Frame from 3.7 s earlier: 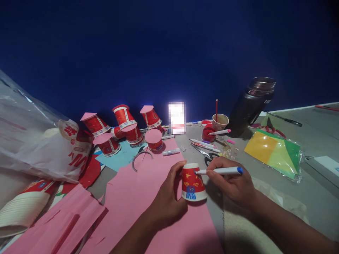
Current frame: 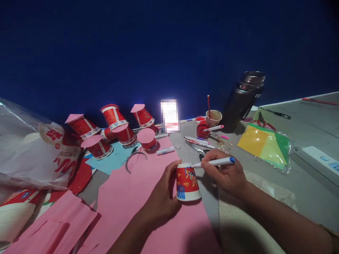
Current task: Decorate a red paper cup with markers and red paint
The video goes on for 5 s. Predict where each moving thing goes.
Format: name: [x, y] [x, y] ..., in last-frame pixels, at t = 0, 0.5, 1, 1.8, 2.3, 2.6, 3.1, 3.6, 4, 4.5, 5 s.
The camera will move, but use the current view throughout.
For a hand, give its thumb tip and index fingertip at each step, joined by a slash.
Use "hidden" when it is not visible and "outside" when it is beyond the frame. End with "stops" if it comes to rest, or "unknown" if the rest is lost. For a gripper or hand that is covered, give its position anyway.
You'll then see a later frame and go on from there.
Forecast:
white marker with blue end: [213, 163] [213, 164] [213, 166] [212, 167] [211, 174] [211, 173] [215, 165] [214, 165] [214, 168] [213, 169] [212, 171]
right hand: [202, 162]/[204, 169] [202, 164]/[204, 170] [203, 164]/[205, 172] [201, 167]/[204, 173] [198, 172]/[199, 179] [199, 172]/[200, 179] [204, 163]/[206, 171] [203, 163]/[205, 170] [203, 165]/[206, 174] [202, 167]/[203, 174] [200, 168]/[202, 176]

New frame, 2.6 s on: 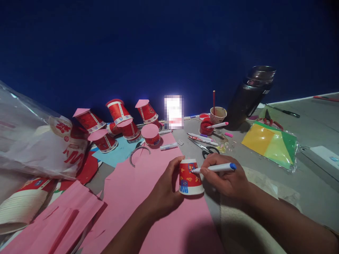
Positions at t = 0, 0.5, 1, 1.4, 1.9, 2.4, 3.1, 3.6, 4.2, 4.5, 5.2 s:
white marker with blue end: [214, 169] [219, 160] [218, 160] [218, 163] [217, 164] [216, 166] [219, 162] [216, 164] [216, 165] [216, 167] [216, 157]
left hand: [190, 193]/[186, 158] [190, 192]/[187, 159] [191, 192]/[187, 159] [191, 191]/[186, 160] [192, 193]/[187, 160] [192, 194]/[186, 159] [192, 195]/[186, 159] [194, 195]/[187, 160] [195, 196]/[188, 160] [195, 195]/[188, 161] [201, 198]/[185, 160]
right hand: [203, 166]/[203, 173] [208, 159]/[210, 166] [207, 158]/[208, 166] [207, 161]/[209, 169] [205, 162]/[207, 169] [204, 164]/[206, 171] [207, 160]/[208, 167] [204, 162]/[206, 168] [204, 163]/[206, 171] [204, 165]/[207, 174] [202, 160]/[200, 146]

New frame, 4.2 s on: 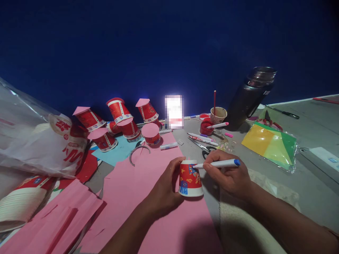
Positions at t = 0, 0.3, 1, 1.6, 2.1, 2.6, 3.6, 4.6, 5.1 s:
red patterned paper cup: [190, 179] [190, 179] [189, 175] [187, 170] [201, 169] [210, 189] [177, 168] [182, 173] [182, 174]
white marker with blue end: [216, 164] [216, 167] [216, 156] [199, 158] [188, 146] [185, 172] [218, 168] [212, 176] [212, 176]
left hand: [195, 195]/[188, 160] [195, 195]/[188, 160] [201, 197]/[185, 159] [195, 198]/[175, 154] [194, 193]/[175, 153] [192, 196]/[214, 200] [181, 183]/[173, 152] [190, 188]/[178, 157] [190, 189]/[179, 158]
right hand: [204, 163]/[206, 171] [204, 165]/[207, 173] [202, 159]/[200, 146] [194, 195]/[188, 150] [226, 164]/[193, 149] [219, 168]/[188, 173] [206, 170]/[199, 168] [199, 177]/[198, 180] [200, 175]/[199, 179]

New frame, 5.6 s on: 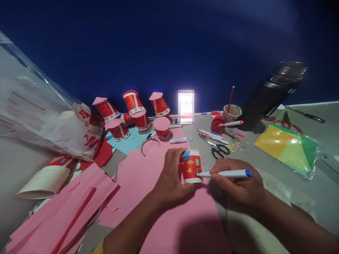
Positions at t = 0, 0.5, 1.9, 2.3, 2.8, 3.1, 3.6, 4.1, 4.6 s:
white marker with blue end: [224, 174] [224, 175] [228, 169] [230, 167] [231, 166] [230, 167] [236, 163] [232, 165] [232, 166]
right hand: [212, 172]/[212, 179] [211, 173]/[212, 182] [216, 165]/[215, 173] [217, 163]/[218, 171] [218, 162]/[219, 170] [219, 163]/[219, 172] [223, 160]/[224, 167] [221, 163]/[220, 170] [221, 162]/[220, 170]

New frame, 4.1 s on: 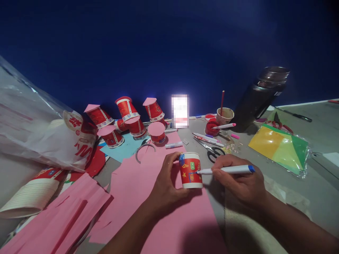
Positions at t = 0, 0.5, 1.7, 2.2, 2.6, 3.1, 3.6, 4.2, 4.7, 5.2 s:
white marker with blue end: [226, 170] [226, 171] [226, 174] [226, 174] [220, 180] [224, 177] [229, 171] [223, 178] [227, 176] [232, 171]
left hand: [200, 191]/[186, 156] [199, 190]/[186, 156] [198, 186]/[182, 152] [196, 182]/[183, 152] [196, 182]/[183, 153] [198, 183]/[183, 152] [195, 182]/[181, 152] [201, 185]/[184, 154] [200, 185]/[183, 153] [198, 185]/[183, 153]
right hand: [215, 168]/[214, 175] [215, 167]/[214, 176] [213, 171]/[215, 181] [212, 171]/[213, 179] [208, 178]/[208, 185] [211, 173]/[212, 183] [217, 167]/[218, 176] [210, 174]/[209, 182] [214, 171]/[214, 181] [218, 166]/[220, 174]

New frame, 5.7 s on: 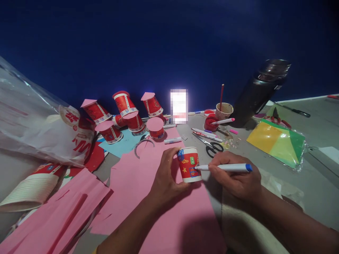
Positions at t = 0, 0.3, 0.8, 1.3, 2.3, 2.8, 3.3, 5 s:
red patterned paper cup: [190, 165] [190, 165] [189, 164] [189, 164] [190, 165] [189, 162] [193, 169] [178, 156]
white marker with blue end: [224, 167] [223, 167] [222, 170] [226, 165] [224, 169] [229, 145] [214, 149] [214, 154]
left hand: [196, 179]/[182, 149] [197, 180]/[182, 149] [199, 178]/[182, 149] [195, 179]/[183, 149] [200, 181]/[183, 150] [196, 178]/[183, 148] [197, 191]/[186, 149] [184, 175]/[172, 141]
right hand: [211, 164]/[210, 172] [211, 164]/[211, 173] [210, 168]/[211, 177] [215, 162]/[215, 170] [211, 166]/[212, 175] [221, 141]/[215, 143] [205, 152]/[202, 148] [206, 154]/[202, 150]

